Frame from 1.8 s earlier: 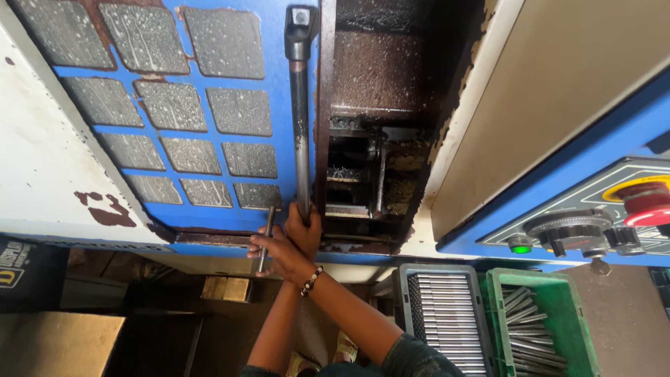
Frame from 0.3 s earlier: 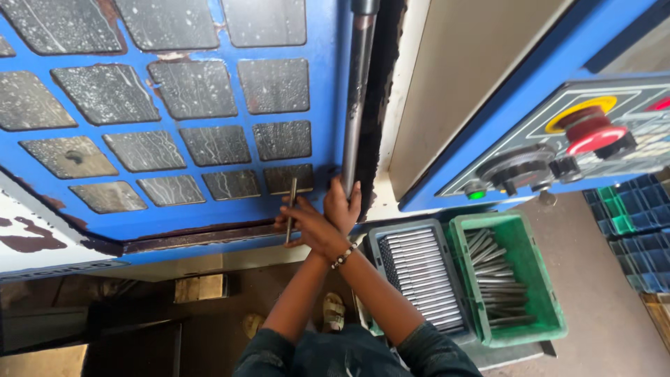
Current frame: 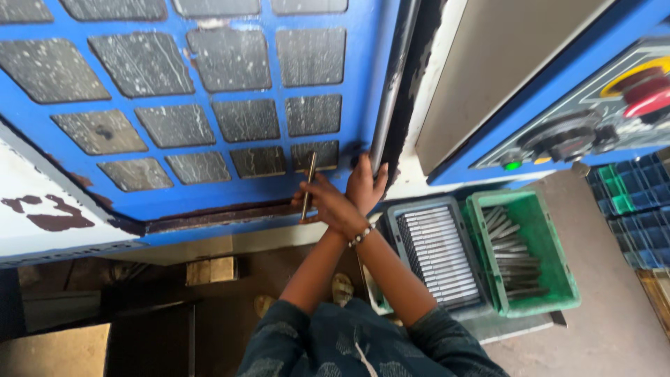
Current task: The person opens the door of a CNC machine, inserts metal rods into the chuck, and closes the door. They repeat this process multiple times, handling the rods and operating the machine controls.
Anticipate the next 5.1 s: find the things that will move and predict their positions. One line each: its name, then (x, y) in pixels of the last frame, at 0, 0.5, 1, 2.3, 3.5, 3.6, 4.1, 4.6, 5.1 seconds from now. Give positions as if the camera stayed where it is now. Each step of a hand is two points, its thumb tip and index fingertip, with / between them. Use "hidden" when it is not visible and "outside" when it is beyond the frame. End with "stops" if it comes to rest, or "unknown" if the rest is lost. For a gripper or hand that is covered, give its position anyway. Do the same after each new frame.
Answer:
short steel rod: (309, 187) (308, 194) (308, 193) (311, 190) (317, 194) (317, 195) (317, 198) (316, 201) (321, 197)
right hand: (305, 183)/(305, 176) (301, 184)/(307, 188) (301, 187)/(305, 186) (304, 184)/(306, 183) (314, 183)/(316, 184) (315, 184)/(317, 186) (316, 191)/(317, 190) (315, 193)/(313, 191) (320, 187)/(320, 187)

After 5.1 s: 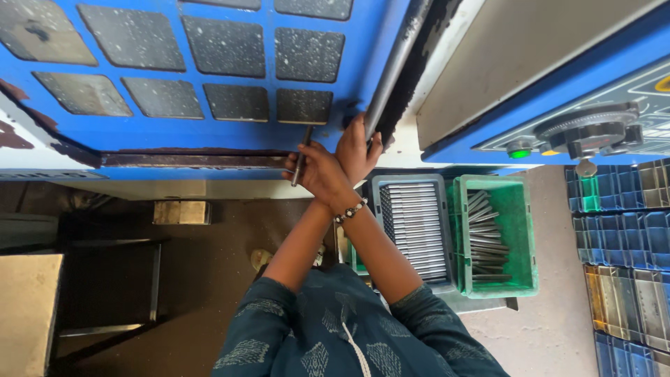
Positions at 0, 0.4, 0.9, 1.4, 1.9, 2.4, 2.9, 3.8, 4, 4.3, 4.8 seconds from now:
short steel rod: (301, 155) (308, 154) (315, 158) (317, 160) (313, 161) (313, 158) (308, 175) (292, 135) (308, 136) (302, 135) (299, 134)
left hand: (379, 133)/(366, 110) (384, 138)/(373, 115) (388, 142)/(380, 118) (395, 143)/(387, 121) (394, 143)/(388, 117) (357, 183)/(357, 149) (247, 172)/(222, 129) (380, 124)/(373, 115) (376, 117)/(367, 108) (373, 115)/(366, 107) (382, 117)/(373, 110)
right hand: (301, 144)/(302, 144) (307, 142)/(303, 135) (314, 143)/(307, 138) (320, 135)/(308, 140) (315, 133)/(306, 141) (319, 131)/(309, 136) (312, 148)/(308, 147) (282, 128)/(276, 124) (297, 133)/(290, 128) (292, 123)/(283, 117) (289, 111)/(283, 105)

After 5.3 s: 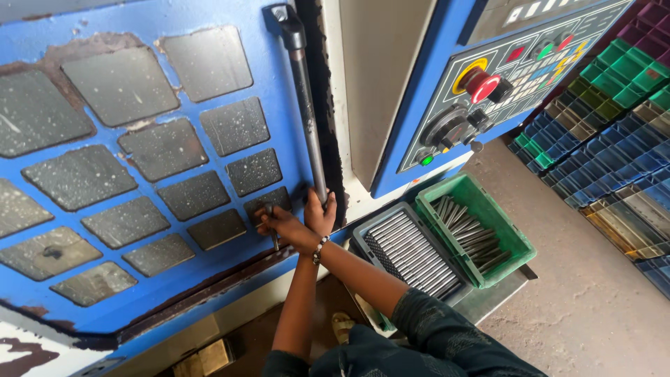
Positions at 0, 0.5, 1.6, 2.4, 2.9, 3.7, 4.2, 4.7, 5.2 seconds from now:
bright blue sliding machine door with window grid: (162, 162) (162, 162) (43, 223) (6, 206) outside outside stops
short steel rod: (273, 227) (274, 230) (168, 305) (190, 293) (175, 226) (187, 206) (188, 198) (187, 201) (192, 198)
short steel rod: hidden hidden hidden hidden (169, 205) (192, 207) (186, 205) (186, 207) (193, 206)
left hand: (336, 186)/(325, 181) (337, 183)/(326, 180) (232, 232)/(224, 230) (208, 278)/(197, 284) (138, 314)/(129, 315) (119, 332)/(115, 332) (117, 335)/(111, 338) (130, 333)/(122, 339) (135, 336)/(124, 340)
right hand: (256, 212)/(252, 212) (263, 216)/(256, 212) (159, 295)/(155, 297) (210, 304)/(205, 313) (173, 199)/(175, 210) (218, 186)/(202, 199) (197, 186)/(195, 199) (195, 194)/(196, 202) (201, 193)/(205, 200)

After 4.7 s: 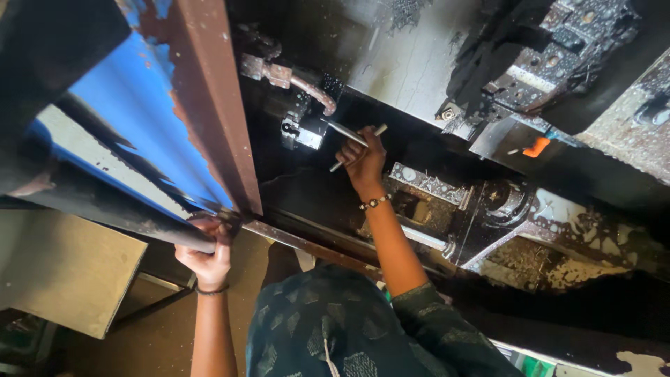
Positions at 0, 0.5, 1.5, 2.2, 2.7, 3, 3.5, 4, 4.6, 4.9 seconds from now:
bright blue sliding machine door with window grid: (141, 115) (141, 115) (141, 115) (141, 115) (197, 116) (206, 118) (231, 125) (280, 79) (425, 75) (425, 75)
short steel rod: (358, 148) (367, 158) (340, 129) (342, 129) (341, 128) (341, 128) (341, 128) hidden hidden hidden
short steel rod: (349, 133) (356, 146) (332, 150) (327, 147) (369, 196) (435, 292) outside outside outside outside
left hand: (223, 226)/(215, 226) (224, 228)/(215, 225) (217, 226)/(210, 223) (216, 229)/(209, 223) (233, 191)/(226, 194) (236, 192)/(228, 189) (249, 201)/(207, 161) (373, 239)/(339, 206) outside outside
right hand: (367, 127)/(360, 137) (375, 141)/(371, 150) (313, 148)/(350, 134) (307, 146)/(349, 134) (365, 196)/(365, 191) (427, 287)/(427, 291) outside outside outside outside

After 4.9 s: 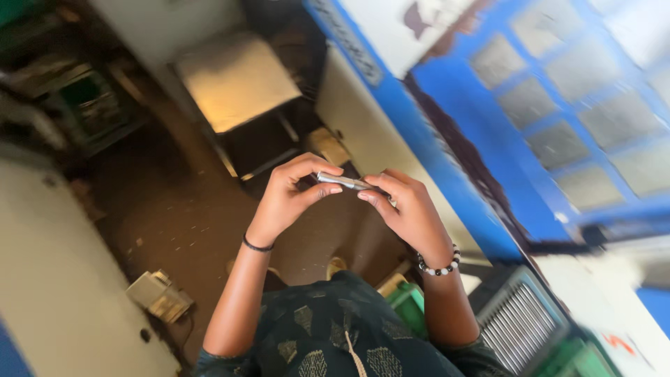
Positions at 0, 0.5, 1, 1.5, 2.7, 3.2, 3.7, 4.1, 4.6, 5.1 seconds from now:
short steel rod: (347, 182) (107, 163) outside outside outside outside outside outside outside outside
left hand: (337, 190)/(338, 173) (112, 177)/(99, 155) outside outside outside outside outside outside outside outside
right hand: (364, 197)/(367, 182) (133, 163)/(121, 145) outside outside outside outside outside outside outside outside

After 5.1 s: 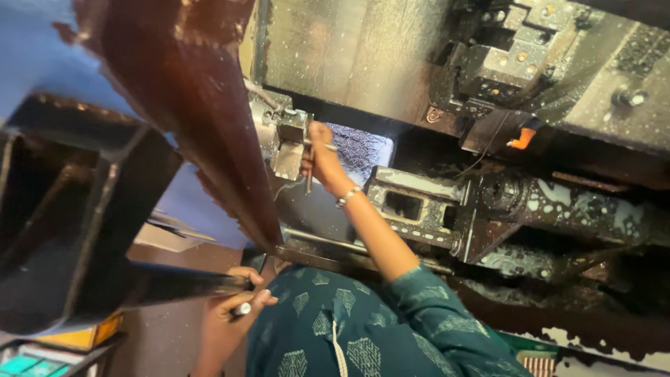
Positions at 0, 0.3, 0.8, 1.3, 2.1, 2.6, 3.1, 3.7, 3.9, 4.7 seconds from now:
dark blue sliding machine door with window grid: (126, 147) (126, 147) (126, 147) (136, 143) (212, 175) hidden hidden (442, 321) (459, 345) (459, 345)
short steel rod: (240, 310) (242, 311) (243, 309) (244, 300) hidden hidden hidden (423, 345) outside outside
short steel rod: (310, 168) (327, 163) (322, 182) (356, 217) outside outside outside outside stops
left hand: (269, 298)/(271, 297) (270, 293)/(274, 290) (273, 295)/(275, 294) (267, 287)/(271, 285) (231, 175)/(220, 166) unknown
right hand: (314, 128)/(308, 126) (316, 148)/(338, 137) (300, 180)/(331, 147) (356, 192)/(357, 178) outside outside (540, 372)/(553, 363) outside outside outside

